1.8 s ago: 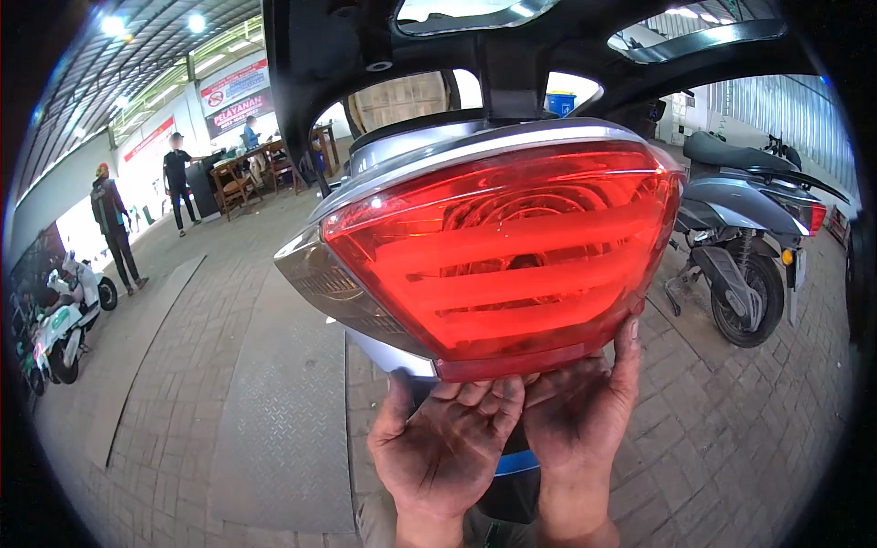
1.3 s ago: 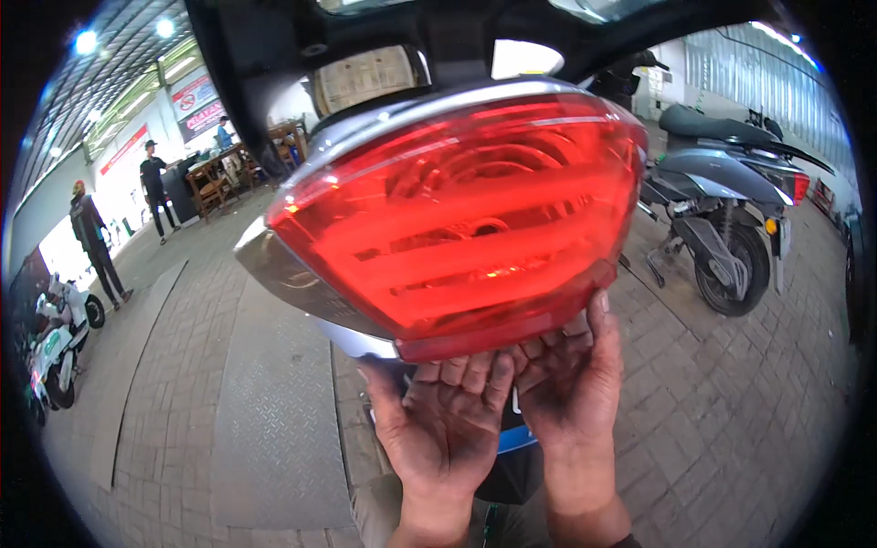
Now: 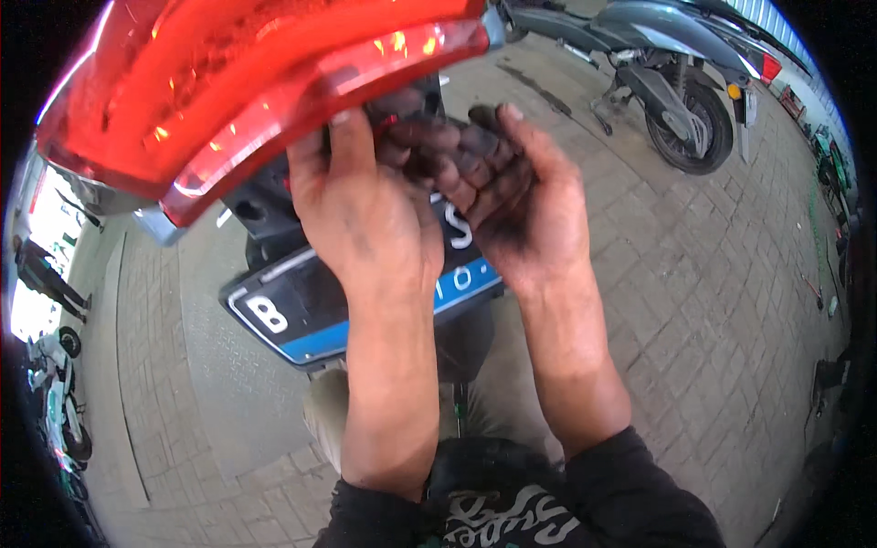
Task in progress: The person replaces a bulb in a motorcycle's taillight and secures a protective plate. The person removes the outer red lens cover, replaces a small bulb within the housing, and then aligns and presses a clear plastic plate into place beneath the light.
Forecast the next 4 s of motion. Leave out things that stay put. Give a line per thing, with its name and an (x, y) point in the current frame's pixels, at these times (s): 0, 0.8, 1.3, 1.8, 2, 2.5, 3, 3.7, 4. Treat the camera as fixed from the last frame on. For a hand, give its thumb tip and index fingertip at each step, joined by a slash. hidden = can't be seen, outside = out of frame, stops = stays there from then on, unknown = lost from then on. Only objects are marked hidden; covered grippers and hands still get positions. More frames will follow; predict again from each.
red taillight lens cover: (254, 75) (275, 54) (299, 62) (283, 54) (282, 50) (240, 34) (257, 140) (288, 51) (275, 41)
left hand: (355, 97)/(360, 74) (302, 169)/(312, 160) (312, 151)/(321, 133) (256, 224)/(291, 158) (227, 205)/(302, 137) (199, 181)/(277, 133) (209, 255)/(254, 166) (319, 117)/(146, 37) (320, 168)/(139, 126)
right hand: (521, 114)/(488, 113) (511, 133)/(484, 137) (482, 111)/(436, 106) (474, 85)/(415, 93) (476, 80)/(415, 96) (443, 55)/(386, 65) (514, 102)/(435, 90) (406, 183)/(406, 80) (412, 189)/(404, 98)

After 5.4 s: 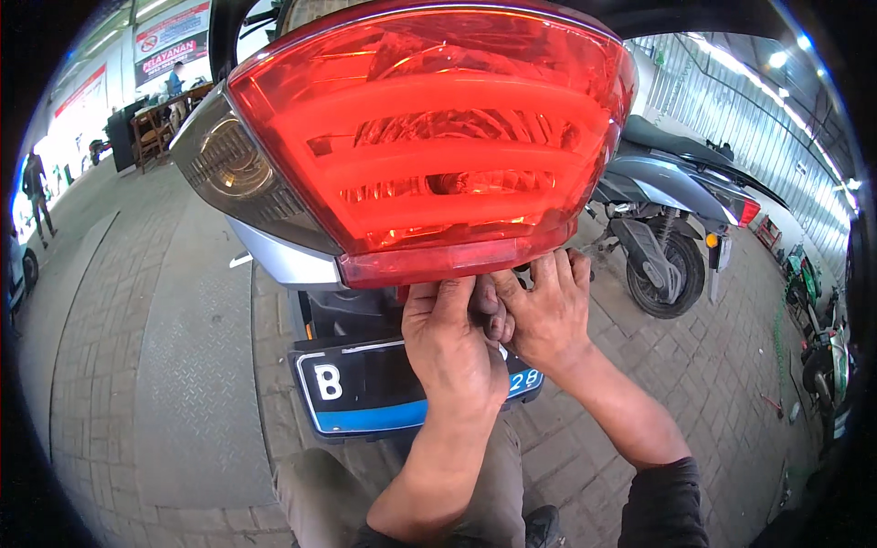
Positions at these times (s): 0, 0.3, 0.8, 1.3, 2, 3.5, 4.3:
red taillight lens cover: (438, 148) (436, 148) (438, 166) (429, 140) (362, 166) (429, 147) (438, 151)
left hand: (458, 261)/(469, 259) (466, 268)/(475, 261) (455, 313)/(442, 285) (325, 150)/(218, 35) (333, 106)/(252, 16) (341, 196)/(253, 67) (342, 198)/(253, 79)
right hand: (495, 298)/(472, 250) (496, 296)/(474, 248) (507, 310)/(500, 264) (452, 260)/(430, 242) (456, 222)/(436, 212) (444, 254)/(433, 241) (617, 247)/(622, 238)

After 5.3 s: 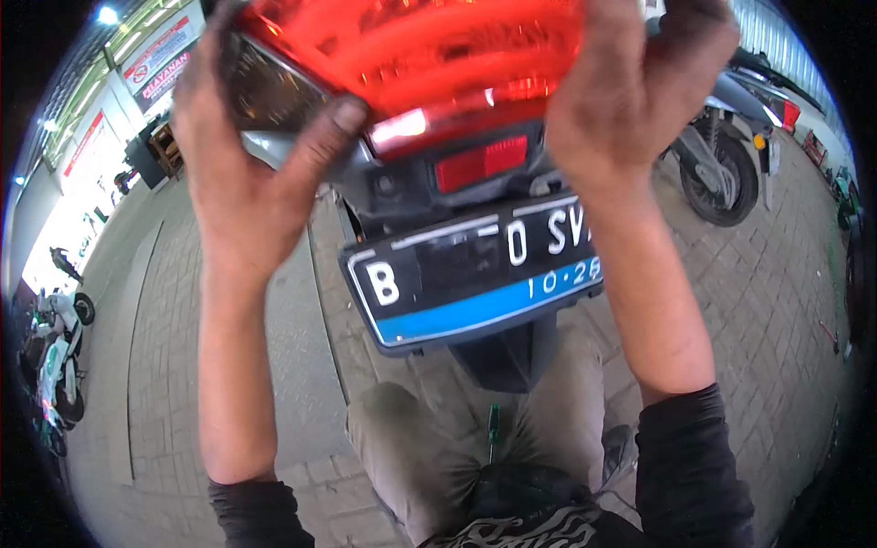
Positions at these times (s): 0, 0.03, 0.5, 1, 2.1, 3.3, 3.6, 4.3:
red taillight lens cover: (425, 48) (428, 60) (447, 67) (475, 53) (475, 53) (484, 104) (476, 99) (454, 135)
left hand: (358, 113)/(240, 11) (358, 113)/(243, 12) (312, 85)/outside unknown
right hand: outside (641, 6)/outside (589, 188)/(616, 158) (571, 208)/(585, 184) (569, 253)/(577, 240) (494, 172)/(479, 170) (493, 166)/(487, 164) (507, 167)/(495, 161)

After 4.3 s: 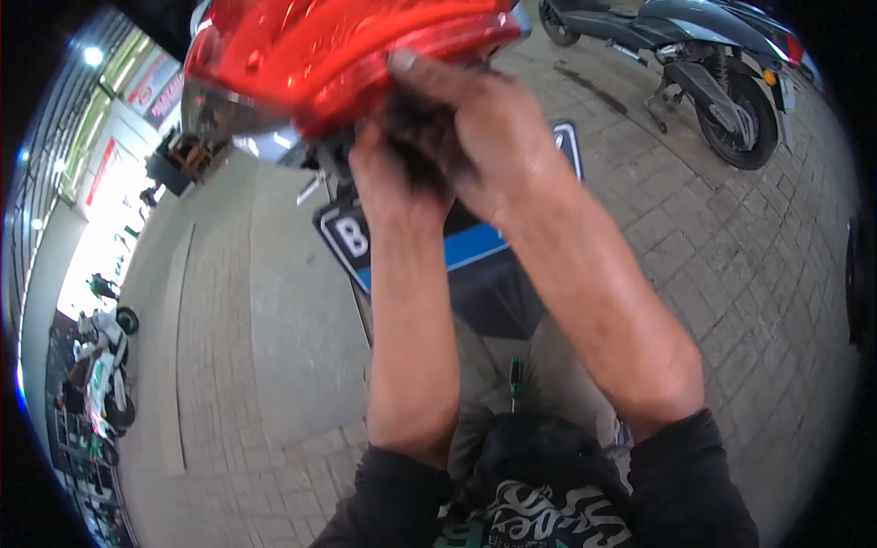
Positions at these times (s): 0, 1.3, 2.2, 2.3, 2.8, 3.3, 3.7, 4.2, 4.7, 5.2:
red taillight lens cover: (343, 48) (358, 37) (342, 27) (338, 24) (349, 16) (362, 13) (366, 8) (360, 7) stops
left hand: (385, 101)/(406, 85) (430, 127)/(440, 121) (414, 113)/(427, 115) (417, 111)/(430, 112) (428, 114)/(430, 110) (430, 106)/(429, 105) (418, 110)/(416, 106) (428, 124)/(422, 113) (415, 122)/(423, 119) (423, 125)/(420, 116)
right hand: (408, 61)/(402, 61) (470, 92)/(459, 101) (480, 77)/(465, 80) (471, 84)/(466, 81) (458, 88)/(450, 98) (440, 93)/(445, 104) (428, 90)/(434, 102) (438, 98)/(444, 105) stops

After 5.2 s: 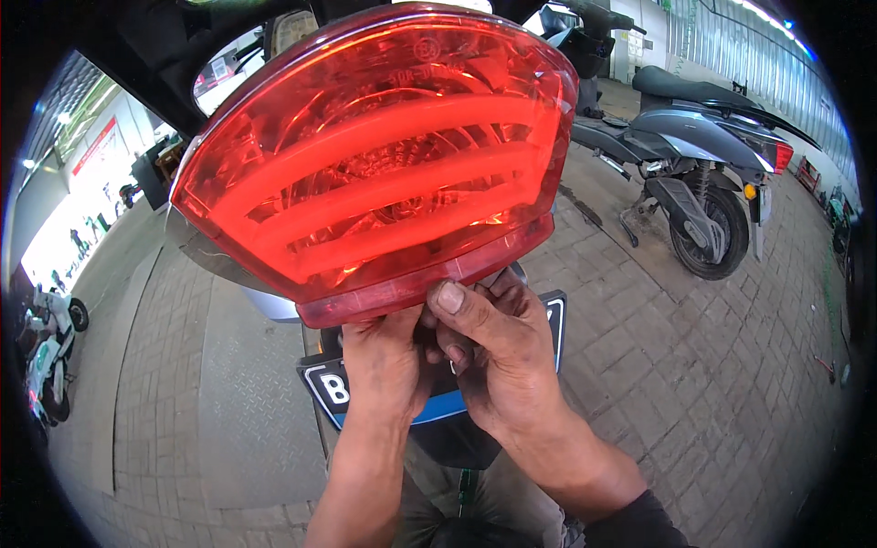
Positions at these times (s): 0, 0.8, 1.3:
right hand: (449, 288)/(440, 279) (456, 266)/(443, 266) (455, 259)/(436, 254)

